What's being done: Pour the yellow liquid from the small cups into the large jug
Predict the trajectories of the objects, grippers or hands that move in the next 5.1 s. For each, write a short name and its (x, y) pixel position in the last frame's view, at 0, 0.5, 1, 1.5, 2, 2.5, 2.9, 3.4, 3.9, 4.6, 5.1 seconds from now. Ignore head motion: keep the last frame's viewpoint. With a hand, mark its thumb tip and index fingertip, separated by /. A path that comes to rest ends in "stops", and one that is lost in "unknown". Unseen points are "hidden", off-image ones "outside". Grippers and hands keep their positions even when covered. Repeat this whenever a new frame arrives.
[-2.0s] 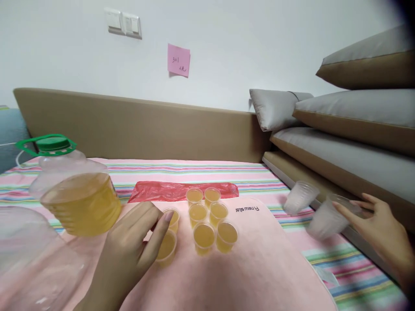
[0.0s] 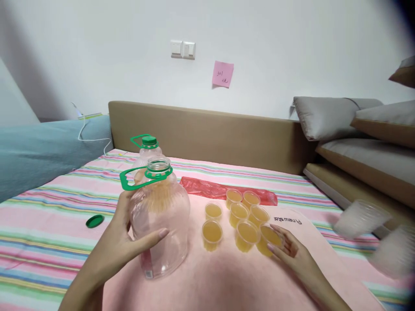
large clear open jug with green handle: (160, 220) (163, 220) (172, 230) (180, 239) (183, 237) (182, 237) (180, 237) (176, 238) stops
small clear plastic cup: (269, 241) (285, 238) (278, 201) (235, 186) (233, 187) (231, 183) (229, 180) (222, 176) (219, 174) (217, 171) (215, 169)
left hand: (164, 222)/(147, 184) (167, 222)/(151, 185) (179, 236)/(165, 187) (191, 262)/(183, 192) (192, 261)/(184, 195) (192, 260)/(182, 194) (189, 260)/(180, 191) (185, 260)/(176, 190) (184, 260)/(177, 193) (183, 261)/(177, 198) (184, 262)/(176, 192)
right hand: (270, 243)/(270, 226) (286, 237)/(285, 221) (285, 191)/(274, 177) (239, 179)/(233, 161) (233, 185)/(228, 161) (228, 184)/(225, 157) (224, 184)/(221, 154) (215, 185)/(212, 152) (211, 186)/(208, 154) (211, 186)/(203, 153) (211, 187)/(200, 154)

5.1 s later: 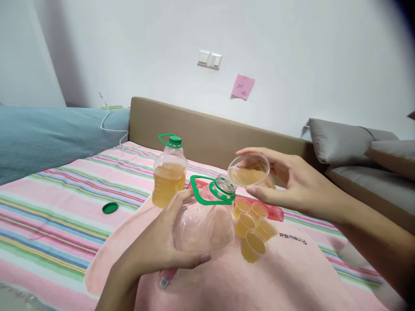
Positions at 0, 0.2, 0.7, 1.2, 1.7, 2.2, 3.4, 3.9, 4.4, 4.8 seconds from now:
large clear open jug with green handle: (202, 232) (202, 231) (201, 232) (201, 232) (200, 232) (199, 232) (193, 234) (192, 234) (189, 226) (188, 226)
small clear plastic cup: (252, 175) (252, 174) (251, 172) (251, 171) (249, 169) (246, 167) (227, 163) (221, 158) (216, 153) (219, 150)
left hand: (209, 256)/(203, 190) (209, 255)/(202, 189) (210, 256)/(201, 188) (209, 257)/(201, 189) (208, 256)/(199, 189) (208, 255)/(200, 189) (199, 259)/(190, 189) (198, 257)/(189, 189) (197, 240)/(187, 185) (194, 237)/(185, 185)
right hand: (246, 190)/(236, 158) (246, 191)/(235, 158) (245, 193)/(231, 159) (245, 191)/(229, 159) (242, 192)/(225, 161) (240, 193)/(221, 160) (229, 191)/(219, 178) unknown

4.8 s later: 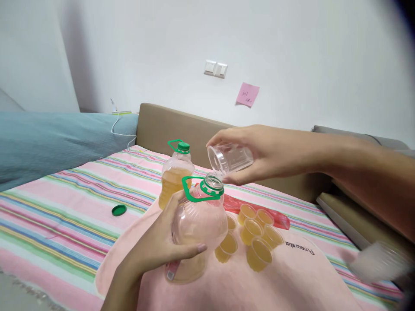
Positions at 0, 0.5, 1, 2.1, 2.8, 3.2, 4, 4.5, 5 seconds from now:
large clear open jug with green handle: (198, 230) (197, 229) (197, 220) stops
small clear plastic cup: (230, 158) (253, 165) (283, 235) (278, 234) (278, 232) (279, 232) (282, 231) stops
left hand: (204, 241)/(194, 190) (198, 238)/(186, 185) unknown
right hand: (224, 183)/(208, 152) (250, 167)/(242, 153) (283, 244)/(281, 222) (297, 238)/(295, 217) (287, 240)/(289, 214) (289, 240)/(283, 222) (292, 237)/(305, 210) (291, 240)/(287, 222) (292, 241)/(290, 220)

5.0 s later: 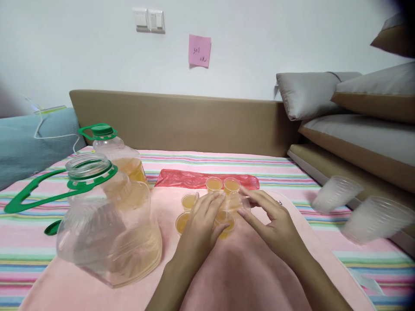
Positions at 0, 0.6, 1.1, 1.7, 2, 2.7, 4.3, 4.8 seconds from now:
small clear plastic cup: (234, 203) (237, 207) (246, 216) (239, 206) (244, 204) (344, 225) hidden hidden
small clear plastic cup: (226, 226) (226, 226) (226, 226) (226, 226) (226, 226) (226, 226) (226, 226) (218, 229)
left hand: (225, 221)/(226, 196) (226, 218)/(228, 194) (226, 219)/(235, 196) (239, 240)/(224, 193) (220, 212)/(227, 203) (238, 229)/(248, 224) outside unknown
right hand: (240, 210)/(239, 188) (246, 216)/(242, 201) (233, 220)/(232, 197) (231, 208)/(233, 196) (238, 204)/(243, 189) (340, 229)/(350, 215) (234, 235)/(242, 215) (220, 231)/(230, 214)

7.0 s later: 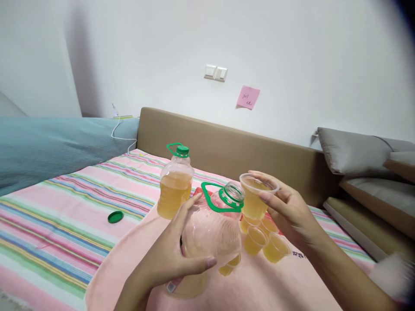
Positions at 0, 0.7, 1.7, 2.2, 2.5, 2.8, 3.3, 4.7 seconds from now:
small clear plastic cup: (256, 197) (257, 193) (257, 187) (256, 185) (256, 185) (256, 183) (255, 181) (253, 180)
right hand: (257, 191)/(251, 174) (254, 194)/(250, 170) (251, 196)/(246, 165) (251, 198)/(244, 164) (251, 198)/(243, 164) (251, 198)/(242, 163) (250, 198)/(240, 162) (251, 199)/(233, 160)

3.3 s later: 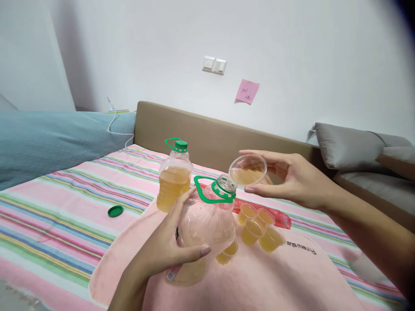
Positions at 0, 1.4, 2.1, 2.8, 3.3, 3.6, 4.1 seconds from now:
small clear plastic cup: (252, 175) (250, 174) (248, 171) (242, 166) (238, 165) (233, 165) (232, 167)
right hand: (247, 191)/(238, 156) (247, 192)/(231, 155) (244, 188)/(228, 152) (234, 186)/(217, 161) (231, 185)/(215, 167) (234, 185)/(209, 170) (236, 180)/(210, 173)

